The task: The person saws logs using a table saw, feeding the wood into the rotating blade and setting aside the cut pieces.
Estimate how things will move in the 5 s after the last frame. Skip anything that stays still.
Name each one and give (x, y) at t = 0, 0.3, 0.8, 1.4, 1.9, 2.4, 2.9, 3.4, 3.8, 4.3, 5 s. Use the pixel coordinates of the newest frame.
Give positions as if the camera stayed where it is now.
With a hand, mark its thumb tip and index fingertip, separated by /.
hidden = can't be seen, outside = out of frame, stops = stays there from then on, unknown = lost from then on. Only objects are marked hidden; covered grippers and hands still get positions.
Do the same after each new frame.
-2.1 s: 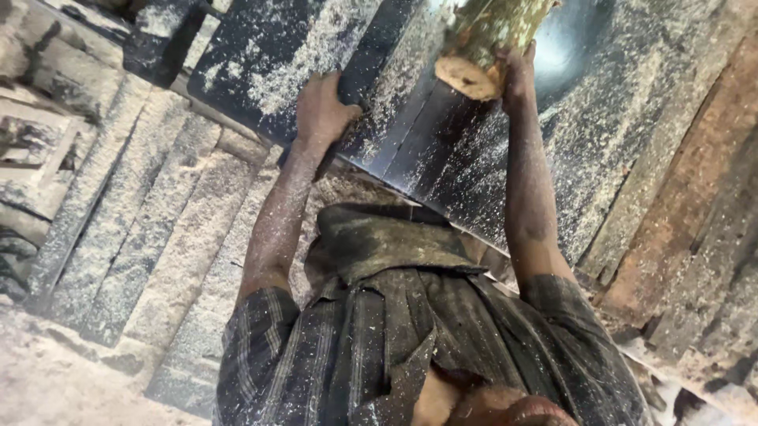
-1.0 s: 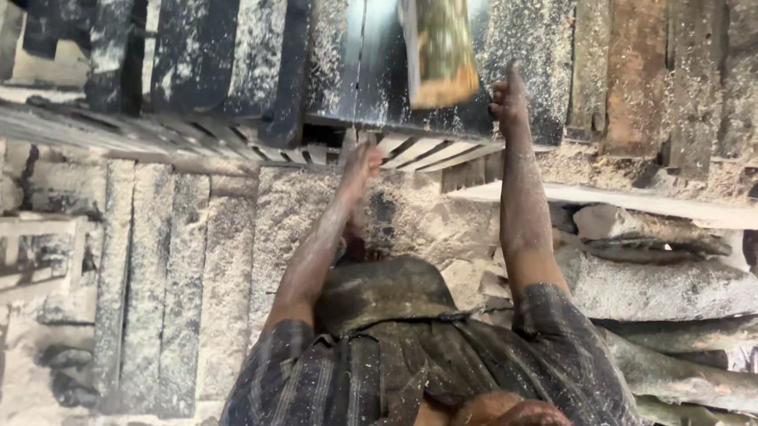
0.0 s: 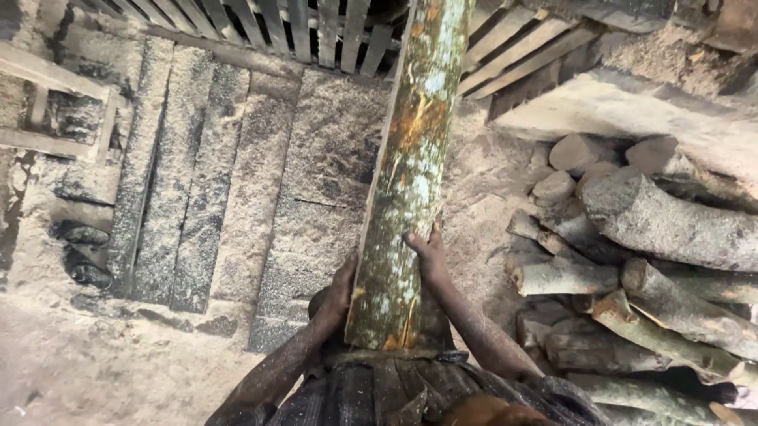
thick log with white-mottled bark: (412, 160) (413, 141) (407, 98) (412, 17) outside outside outside outside outside hidden hidden
left hand: (350, 255)/(373, 266) (348, 249)/(364, 252) (346, 228)/(367, 242) (352, 165)/(375, 178) (397, 176)/(355, 96) (410, 111)/(374, 37) (423, 26)/outside outside (601, 158)/(608, 119) (722, 204)/(734, 163) outside
right hand: (408, 233)/(428, 224) (409, 226)/(416, 224) (405, 213)/(440, 203) (407, 143)/(437, 132) (415, 122)/(434, 105) (425, 128)/(420, 122) (437, 71)/(436, 62) (434, 28)/(439, 13) (593, 142)/(598, 128) outside outside

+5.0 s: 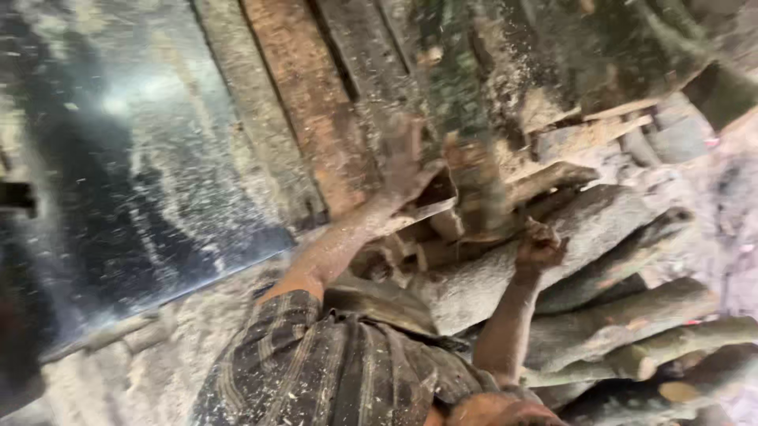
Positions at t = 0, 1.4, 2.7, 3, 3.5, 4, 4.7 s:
curved mossy log with orange patches: (456, 101) (114, 241) (74, 272) (74, 272) (118, 281) outside outside
dark metal saw fence bar: (28, 266) (28, 266) (108, 240) (67, 242) (50, 284) stops
left hand: (443, 164)/(420, 120) (101, 362)/(41, 363) (129, 368)/(137, 351) (213, 310)/(216, 288) (210, 304)/(230, 281) outside/(37, 409) outside
right hand: (571, 213)/(554, 205) (169, 281)/(172, 207) (84, 306)/(84, 256) (70, 308)/(67, 260) (235, 281)/(239, 265) outside/(85, 411) (44, 369)/(59, 354)

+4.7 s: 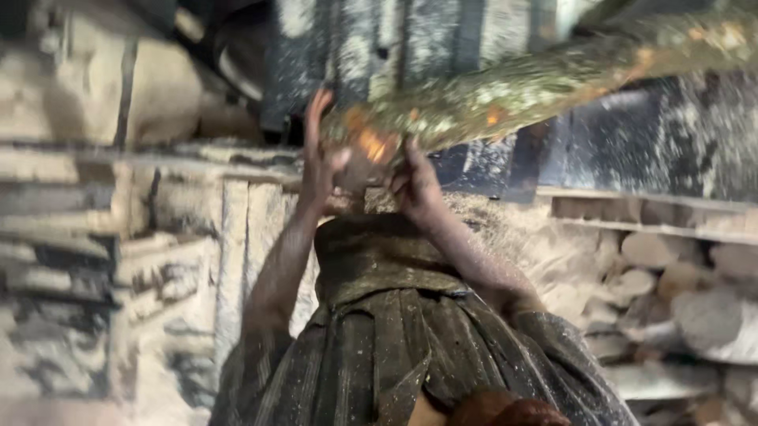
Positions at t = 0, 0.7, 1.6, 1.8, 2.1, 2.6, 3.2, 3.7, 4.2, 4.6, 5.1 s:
curved mossy log with orange patches: (509, 95) (503, 88) (437, 11) (434, 71) (451, 114) (534, 115) (426, 152) (385, 107) (393, 81) (396, 39) outside
left hand: (348, 151)/(315, 93) (332, 173)/(301, 117) (338, 101)/(288, 49) (339, 193)/(274, 130) (373, 224)/(328, 173) (458, 159)/(468, 158) (425, 283)/(410, 245) (414, 252)/(386, 197) (417, 235)/(388, 184) (415, 182)/(396, 139) (422, 110)/(403, 91)
right hand: (412, 138)/(393, 138) (450, 101)/(432, 100) (428, 24)/(419, 16) (427, 104)/(414, 95) (461, 147)/(436, 139) (505, 183)/(579, 152) (436, 274)/(467, 226) (410, 223)/(449, 172) (413, 209)/(453, 162) (413, 155)/(456, 99) (424, 80)/(457, 29)

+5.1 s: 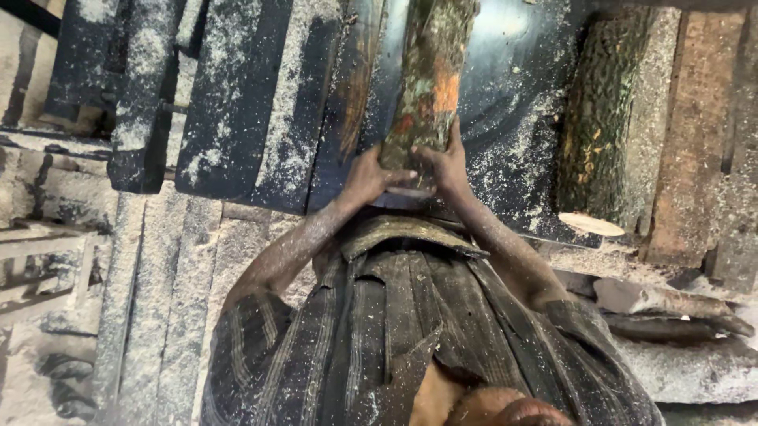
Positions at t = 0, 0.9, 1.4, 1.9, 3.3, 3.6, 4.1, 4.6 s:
curved mossy log with orange patches: (434, 71) (430, 54) (474, 64) (524, 76) (425, 145) (430, 126) (438, 84) (446, 59)
left hand: (412, 178)/(394, 152) (369, 137)/(344, 103) (337, 163)/(315, 135) (349, 154)/(327, 129) (405, 295)/(379, 228) (414, 261)/(393, 197) (428, 185)/(418, 146) (439, 134)/(424, 100)
right hand: (420, 152)/(455, 113) outside (548, 8)/(545, 10) (507, 97)/(549, 72) (393, 270)/(439, 226) (401, 238)/(447, 194) (414, 165)/(458, 124) (460, 79)/(469, 65)

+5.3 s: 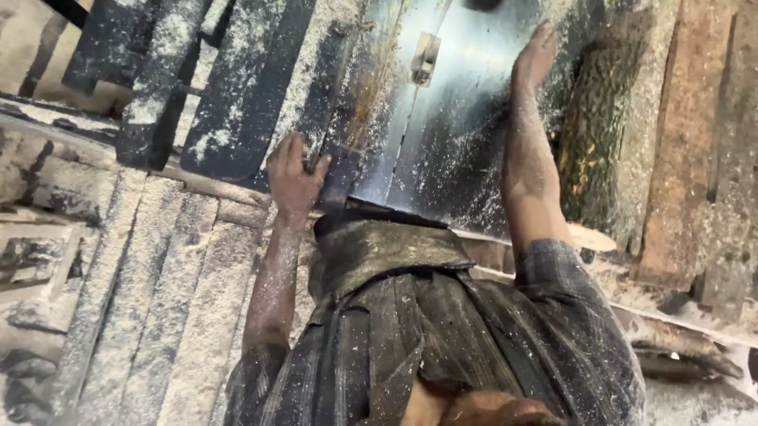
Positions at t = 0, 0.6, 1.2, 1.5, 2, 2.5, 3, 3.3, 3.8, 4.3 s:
curved mossy log with orange patches: (459, 117) (463, 166) (385, 167) (397, 122) (409, 71) (410, 77) hidden hidden hidden hidden
short log with dark rough bark: (595, 136) (595, 136) (595, 136) (595, 136) (595, 136) (583, 135) (516, 169) (433, 186) (406, 142) (415, 94)
left hand: (331, 159)/(302, 134) (394, 269)/(381, 228) (360, 309)/(331, 252) (380, 267)/(346, 217) (398, 151)/(375, 115) (395, 68)/(382, 53) (444, 225)/(437, 198) (388, 300)/(390, 274) (372, 258)/(371, 230) (382, 200)/(376, 182)
right hand: (553, 17)/(564, 22) (429, 206)/(485, 169) (347, 258)/(392, 211) (363, 218)/(410, 175) (397, 185)/(416, 145) (561, 167)/(608, 143) (477, 223)/(531, 195) (396, 302)/(442, 253) (374, 267)/(415, 206) (386, 209)/(426, 150)

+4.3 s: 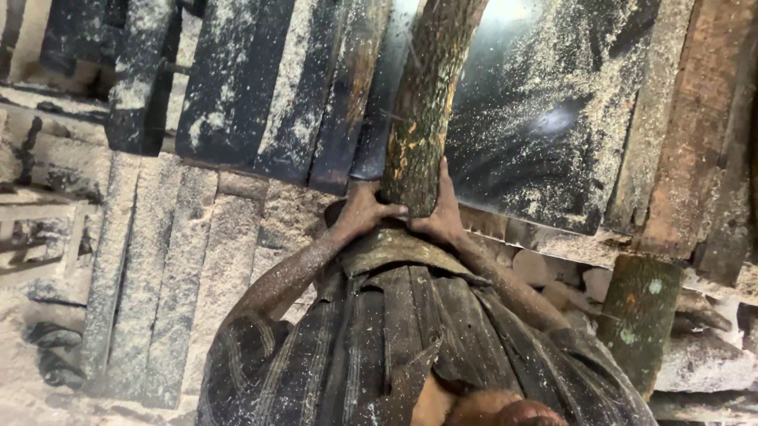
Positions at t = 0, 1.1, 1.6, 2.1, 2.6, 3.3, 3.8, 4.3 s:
short log with dark rough bark: (429, 95) (436, 38) (433, 47) (441, 31) (447, 8) (470, 95) (428, 124) (430, 104)
left hand: (405, 213)/(396, 192) (419, 115)/(413, 112) (419, 86)/(413, 75) (425, 61)/(409, 63) (399, 139)/(376, 116) (436, 172)/(426, 167) (404, 199)/(395, 180) (411, 175)/(403, 154)
right hand: (410, 222)/(448, 157) (441, 94)/(471, 71) (443, 67)/(467, 49) (460, 36)/(477, 19) outside (453, 182)/(483, 149) (405, 233)/(434, 193) (410, 212)/(438, 170)

